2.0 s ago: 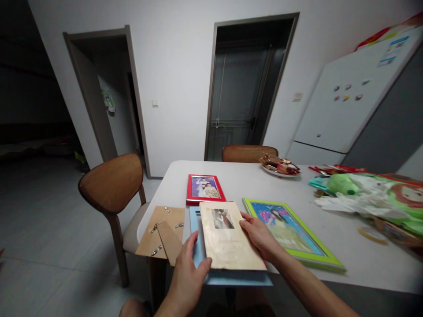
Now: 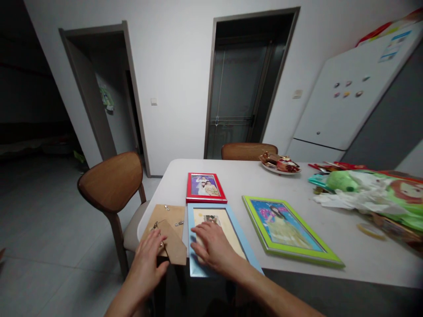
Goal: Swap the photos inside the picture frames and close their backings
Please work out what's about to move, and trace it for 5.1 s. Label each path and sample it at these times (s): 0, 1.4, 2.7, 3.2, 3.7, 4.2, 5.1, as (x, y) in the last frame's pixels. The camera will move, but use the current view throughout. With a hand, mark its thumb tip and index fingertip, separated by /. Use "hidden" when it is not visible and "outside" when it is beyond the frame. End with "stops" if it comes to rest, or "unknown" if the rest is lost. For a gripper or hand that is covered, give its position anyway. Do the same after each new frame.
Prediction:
light blue picture frame: (218, 238) (215, 238) (214, 238) (213, 238) (219, 241) (219, 247) (219, 245)
brown backing board with stand: (164, 232) (214, 235) (214, 236) (213, 236) (218, 240) stops
left hand: (162, 261)/(168, 239) (210, 277)/(208, 264) (208, 278)/(205, 249) (208, 277)/(207, 258) (210, 283)/(209, 260) (216, 295)/(214, 266) (223, 297)/(228, 268)
right hand: (193, 245)/(191, 233) (233, 244)/(225, 235) (202, 241)/(197, 242) (225, 269)/(212, 270) (210, 215)/(208, 218) (211, 208)/(212, 211) (210, 210)/(211, 214)

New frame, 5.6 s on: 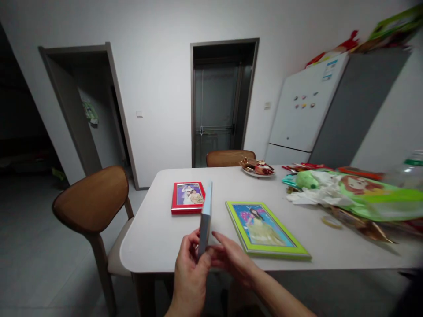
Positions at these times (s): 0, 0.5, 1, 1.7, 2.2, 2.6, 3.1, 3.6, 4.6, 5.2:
light blue picture frame: (206, 220) (261, 216) (262, 225) stops
pink wedding photo with cream back: hidden (261, 215) (261, 223) stops
red picture frame: (190, 196) (190, 196) (190, 196) (188, 204) (198, 225) (198, 249) stops
purple wedding photo with cream back: (190, 195) (190, 195) (190, 195) (188, 204) hidden hidden hidden hidden hidden hidden
brown backing board with stand: hidden hidden hidden hidden (192, 224) (196, 247) stops
left hand: (210, 250)/(207, 243) (246, 240)/(240, 222) (227, 244)/(221, 227) (184, 220)/(183, 220) (198, 257)/(198, 234) (221, 290)/(230, 276) (195, 300)/(192, 277) (195, 298)/(194, 282) (195, 299)/(192, 267) (196, 297)/(194, 270)
right hand: (218, 231)/(211, 229) (277, 214)/(275, 205) (267, 211)/(265, 204) (193, 224)/(191, 219) (216, 211)/(211, 203) (216, 246)/(215, 224) (218, 245)/(211, 238) (210, 243)/(204, 236) (183, 233)/(184, 234) (197, 252)/(196, 243)

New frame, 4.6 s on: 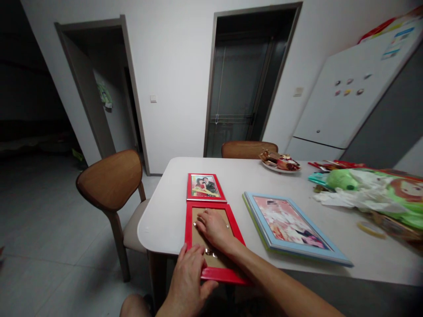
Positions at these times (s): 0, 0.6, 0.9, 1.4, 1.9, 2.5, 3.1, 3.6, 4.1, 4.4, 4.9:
red picture frame: (213, 239) (216, 239) (219, 239) (221, 241) (219, 238) (222, 233) (219, 236) (219, 239) (223, 237) stops
purple wedding photo with cream back: hidden hidden hidden hidden (218, 236) (218, 229) (184, 231) (188, 234) (187, 231) (194, 208) (228, 235)
brown backing board with stand: (213, 237) (215, 237) (217, 236) (201, 226) (171, 231) (166, 232) stops
left hand: (211, 283)/(209, 254) (212, 282)/(211, 257) (212, 274)/(208, 248) (188, 232)/(183, 220) (157, 233)/(156, 226) (231, 265)/(226, 233) (167, 240)/(164, 226) (168, 246)/(167, 233) (191, 264)/(198, 237) (187, 232)/(190, 215) (203, 242)/(194, 221)
right hand: (199, 220)/(200, 221) (214, 240)/(212, 231) (223, 243)/(216, 227) (216, 229)/(212, 216) (239, 232)/(234, 216) (235, 219)/(239, 203) (238, 225)/(235, 212) (237, 229)/(234, 219) (204, 230)/(203, 210) (207, 215)/(208, 203) (236, 221)/(229, 209)

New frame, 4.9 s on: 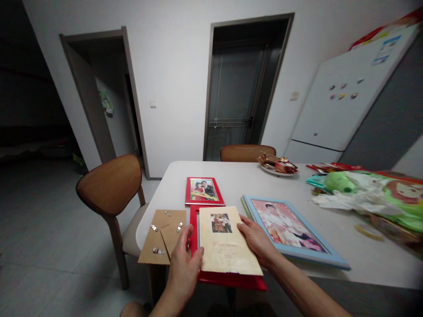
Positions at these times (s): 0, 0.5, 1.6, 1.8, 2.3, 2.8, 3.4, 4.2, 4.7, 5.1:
brown backing board with stand: (165, 236) (165, 236) (166, 234) (178, 229) (215, 237) stops
left hand: (201, 247)/(192, 225) (206, 271)/(209, 250) (155, 260)/(156, 242) (167, 258)/(169, 237) (208, 266)/(210, 254) (217, 280)/(212, 255) (216, 280)/(209, 257) (216, 280)/(211, 257) (215, 284)/(210, 253) (216, 285)/(210, 258)
right hand: (233, 225)/(227, 213) (228, 224)/(221, 215) (171, 261)/(171, 241) (192, 255)/(185, 236) (237, 261)/(225, 245) (231, 240)/(223, 229) (231, 233)/(230, 237) (221, 267)/(212, 264) (201, 235)/(199, 237) (207, 215)/(207, 216)

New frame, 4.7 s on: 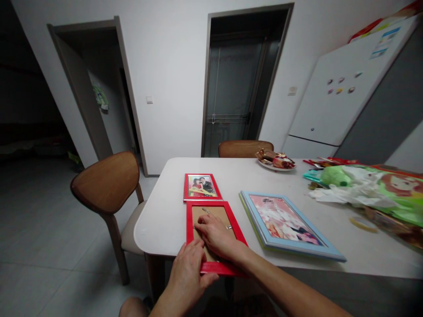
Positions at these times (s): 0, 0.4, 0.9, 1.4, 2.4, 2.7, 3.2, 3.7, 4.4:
red picture frame: (215, 236) (214, 237) (216, 238) (220, 209) (285, 217) (289, 218) stops
brown backing board with stand: (214, 234) (214, 234) (216, 235) (214, 204) hidden hidden hidden hidden hidden
red picture frame: (202, 187) (202, 187) (202, 187) (202, 187) (202, 187) (202, 186) (201, 202) (199, 224) (200, 218)
photo of couple in red dress and dark suit: (202, 186) (202, 186) (202, 186) (202, 186) (202, 186) (202, 185) (201, 200) (199, 222) hidden
left hand: (214, 279)/(208, 249) (214, 280)/(208, 254) (218, 288)/(215, 258) (222, 237)/(220, 226) (259, 241)/(251, 220) (210, 212)/(205, 197) (202, 232)/(197, 214) (209, 254)/(216, 244) (191, 241)/(172, 218)
right hand: (199, 232)/(198, 234) (205, 211)/(205, 212) (210, 205)/(209, 210) (230, 223)/(222, 218) (305, 215)/(296, 205) (242, 214)/(232, 205) (229, 221)/(228, 206) (227, 230)/(224, 216) (208, 240)/(204, 219)

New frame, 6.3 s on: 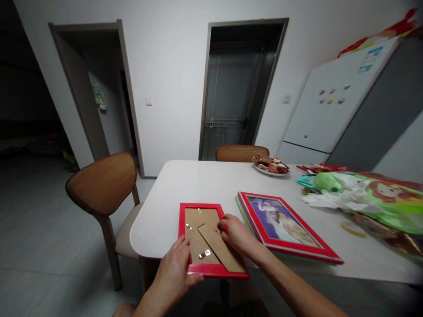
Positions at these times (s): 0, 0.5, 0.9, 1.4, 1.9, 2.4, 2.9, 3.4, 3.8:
red picture frame: (208, 237) (207, 236) (208, 237) (207, 234) (208, 238) (208, 236) (212, 229) (210, 234) (210, 237)
photo of couple in red dress and dark suit: hidden hidden hidden hidden hidden (208, 234) (209, 227) (178, 222) (177, 232)
brown backing board with stand: (207, 234) (207, 234) (207, 235) (207, 233) (187, 220) (155, 233) stops
left hand: (199, 281)/(195, 261) (198, 279)/(193, 264) (196, 279)/(193, 264) (193, 272)/(194, 250) (175, 226)/(169, 213) (141, 236)/(139, 225) (201, 252)/(197, 226) (168, 231)/(164, 213) (157, 245)/(153, 230)

